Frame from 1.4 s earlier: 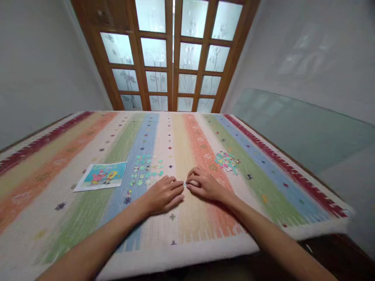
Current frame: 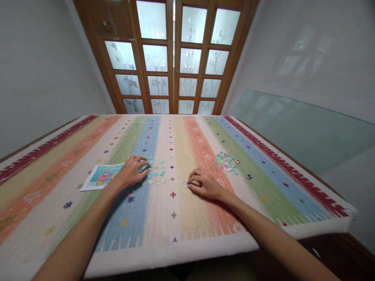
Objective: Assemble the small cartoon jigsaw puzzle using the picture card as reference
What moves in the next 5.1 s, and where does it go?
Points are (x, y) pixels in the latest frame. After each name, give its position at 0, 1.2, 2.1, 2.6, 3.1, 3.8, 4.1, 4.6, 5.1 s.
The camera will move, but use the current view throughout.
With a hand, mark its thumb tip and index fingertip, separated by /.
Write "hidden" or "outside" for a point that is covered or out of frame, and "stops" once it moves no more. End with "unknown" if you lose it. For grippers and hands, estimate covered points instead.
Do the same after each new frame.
small jigsaw piece: (148, 168) (181, 182) (188, 184) (189, 184) (189, 183) (188, 184) stops
left hand: (147, 171)/(150, 168) (178, 183)/(179, 183) (186, 198)/(189, 190) (186, 198)/(190, 190) (186, 198)/(190, 189) (186, 198)/(190, 191) (184, 196)/(188, 191) (184, 195)/(186, 192) (180, 190)/(185, 186)

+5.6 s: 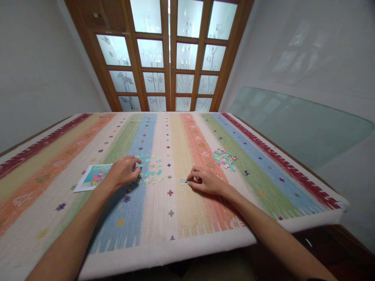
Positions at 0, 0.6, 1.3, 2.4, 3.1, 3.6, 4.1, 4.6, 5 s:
small jigsaw piece: hidden hidden (149, 163) (179, 184) stops
left hand: (138, 169)/(141, 167) (134, 168)/(138, 167) (148, 166)/(151, 163) (176, 184)/(177, 186) (178, 185)/(180, 187) (179, 187)/(180, 189) (178, 188)/(182, 184) (173, 182)/(177, 179) (132, 188)/(135, 184)

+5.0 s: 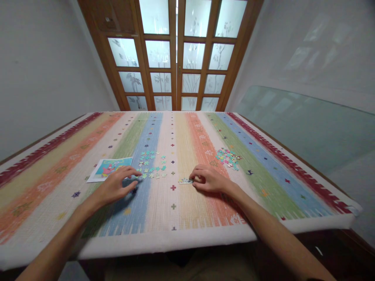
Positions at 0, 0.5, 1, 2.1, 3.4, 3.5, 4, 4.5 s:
small jigsaw piece: hidden (134, 185) (165, 182) (179, 180) stops
left hand: (138, 181)/(141, 177) (135, 187)/(134, 186) (167, 186)/(165, 183) (177, 182)/(178, 183) (177, 186)/(180, 187) (177, 186)/(180, 187) (175, 184)/(178, 184) (160, 174)/(165, 166)

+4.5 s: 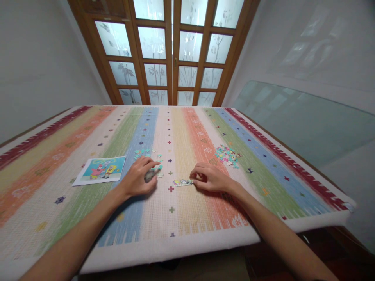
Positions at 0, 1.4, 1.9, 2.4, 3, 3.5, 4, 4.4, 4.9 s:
small jigsaw piece: hidden (166, 181) (170, 183) (171, 184) (171, 184) stops
left hand: (156, 175)/(161, 166) (165, 183)/(166, 183) (170, 185)/(170, 187) (170, 185)/(170, 187) (170, 186)/(168, 188) (172, 187)/(174, 187) stops

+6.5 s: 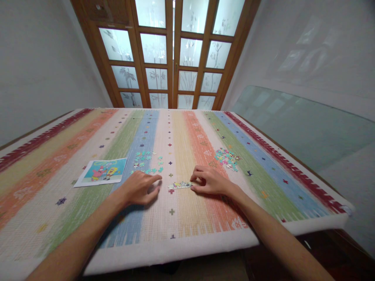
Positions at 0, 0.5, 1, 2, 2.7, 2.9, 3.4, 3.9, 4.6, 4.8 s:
small jigsaw piece: hidden (149, 177) (166, 180) (194, 178) (194, 183) stops
left hand: (157, 188)/(161, 184) (144, 181)/(148, 179) (164, 182)/(162, 183) (173, 188)/(175, 186) (172, 188)/(172, 190) stops
right hand: (193, 187)/(194, 186) (193, 187)/(194, 185) (189, 185)/(189, 185) (195, 178)/(195, 180) (196, 184)/(193, 186) (196, 184)/(193, 185) (195, 184)/(194, 186) stops

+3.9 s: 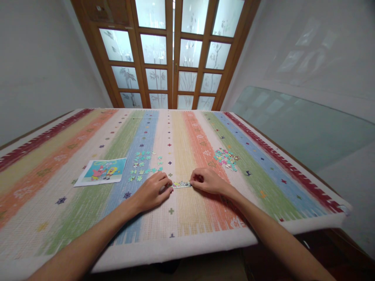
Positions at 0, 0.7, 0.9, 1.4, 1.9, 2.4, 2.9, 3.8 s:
small jigsaw piece: hidden hidden hidden hidden (154, 179) (154, 179) (167, 181) (179, 186)
left hand: (172, 188)/(172, 190) (171, 188)/(172, 189) (171, 187)/(171, 188) (158, 174)/(160, 172) (148, 171)/(150, 171) (153, 180)/(151, 180) (166, 185)/(166, 182) (176, 190)/(179, 186)
right hand: (194, 184)/(193, 185) (193, 184)/(193, 185) (192, 182)/(192, 184) (194, 176)/(194, 179) (195, 175)/(195, 178) (195, 175)/(195, 178) (188, 181)/(188, 180) (181, 193)/(179, 188)

